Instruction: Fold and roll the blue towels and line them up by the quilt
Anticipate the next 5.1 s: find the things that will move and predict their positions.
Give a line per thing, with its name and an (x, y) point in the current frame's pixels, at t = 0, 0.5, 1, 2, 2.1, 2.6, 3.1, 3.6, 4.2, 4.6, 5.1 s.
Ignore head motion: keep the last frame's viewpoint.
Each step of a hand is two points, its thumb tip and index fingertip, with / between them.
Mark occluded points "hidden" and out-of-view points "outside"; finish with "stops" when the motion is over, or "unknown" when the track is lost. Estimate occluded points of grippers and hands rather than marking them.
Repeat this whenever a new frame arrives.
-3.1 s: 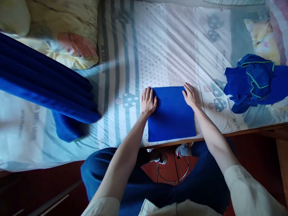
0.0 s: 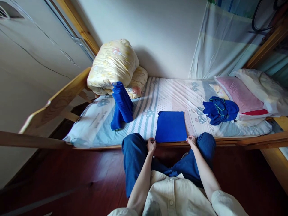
left hand: (155, 140)/(155, 139) (156, 139)/(157, 136) (157, 134)/(157, 133) (156, 133)/(156, 136) (156, 133)/(157, 135) (160, 135)/(160, 131) (157, 139)/(161, 133) (158, 137)/(162, 133) (155, 139)/(158, 135) (155, 134)/(156, 133) (154, 135)/(154, 135)
right hand: (185, 137)/(186, 137) (184, 137)/(184, 136) (184, 133)/(184, 132) (185, 133)/(184, 135) (185, 133)/(184, 135) (184, 133)/(182, 130) (184, 137)/(181, 133) (183, 136)/(180, 133) (183, 136)/(183, 134) (183, 131)/(184, 133) (183, 132)/(184, 135)

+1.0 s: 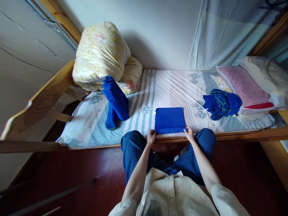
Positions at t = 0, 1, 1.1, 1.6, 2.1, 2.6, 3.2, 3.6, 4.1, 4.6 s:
left hand: (156, 131)/(156, 130) (154, 130)/(155, 132) (154, 130)/(155, 132) (158, 133)/(159, 128) (156, 136)/(160, 130) (157, 134)/(160, 130) (153, 136)/(156, 132) (154, 131)/(154, 130) stops

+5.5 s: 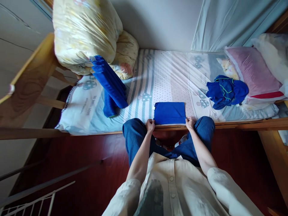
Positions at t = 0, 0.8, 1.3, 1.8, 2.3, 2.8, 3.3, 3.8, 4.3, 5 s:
left hand: (153, 120)/(152, 119) (156, 123)/(159, 116) (156, 124)/(160, 119) (155, 124)/(158, 119) (155, 118)/(155, 117) (153, 118)/(153, 117) (153, 118)/(153, 118) (153, 118)/(153, 118) (159, 122)/(160, 117) (157, 119)/(161, 115)
right hand: (186, 118)/(186, 117) (182, 122)/(179, 116) (183, 121)/(179, 118) (184, 121)/(182, 119) (183, 116)/(184, 117) (184, 116)/(184, 117) (183, 116)/(185, 119) (183, 116)/(184, 119) (182, 118)/(180, 115) (182, 118)/(177, 114)

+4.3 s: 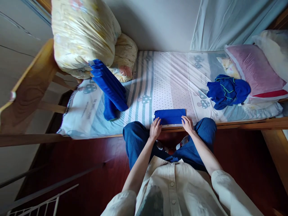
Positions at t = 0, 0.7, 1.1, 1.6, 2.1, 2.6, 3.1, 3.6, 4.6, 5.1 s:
blue towel: (171, 117) (170, 116) (171, 120) (171, 121) (170, 120) (170, 120) (170, 119) (169, 118) (120, 95) (108, 97)
left hand: (160, 125)/(161, 119) (158, 122)/(162, 117) (157, 126)/(162, 122) (154, 126)/(159, 121) (155, 119)/(154, 118) (154, 119)/(154, 118) (156, 120)/(155, 115) (159, 121)/(156, 116) (135, 108)/(130, 103) (122, 110)/(118, 108)
right hand: (182, 119)/(180, 117) (182, 119)/(178, 115) (183, 123)/(180, 122) (183, 123)/(183, 120) (184, 117)/(185, 120) (184, 117)/(186, 118) (183, 112)/(182, 109) (166, 123)/(162, 115) (112, 95)/(115, 86) (95, 93)/(100, 86)

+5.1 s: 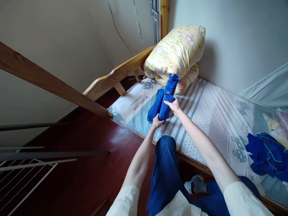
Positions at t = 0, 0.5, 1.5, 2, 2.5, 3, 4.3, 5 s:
blue towel: hidden hidden hidden hidden (255, 152) (277, 163) (236, 202) outside
left hand: (164, 120)/(162, 116) (165, 119)/(163, 114) (163, 125)/(160, 118) (174, 151)/(171, 147) unknown
right hand: (163, 101)/(168, 97) (163, 102)/(168, 96) (215, 132)/(218, 128) (260, 173)/(261, 170) (252, 156)/(254, 153) (280, 160)/(281, 153) unknown

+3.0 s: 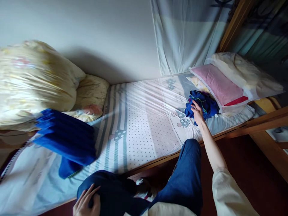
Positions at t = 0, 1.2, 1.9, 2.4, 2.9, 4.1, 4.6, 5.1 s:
blue towel: (193, 110) (144, 187) (137, 200) outside outside outside outside (95, 197)
blue towel with green trim: (202, 103) hidden hidden (191, 119) stops

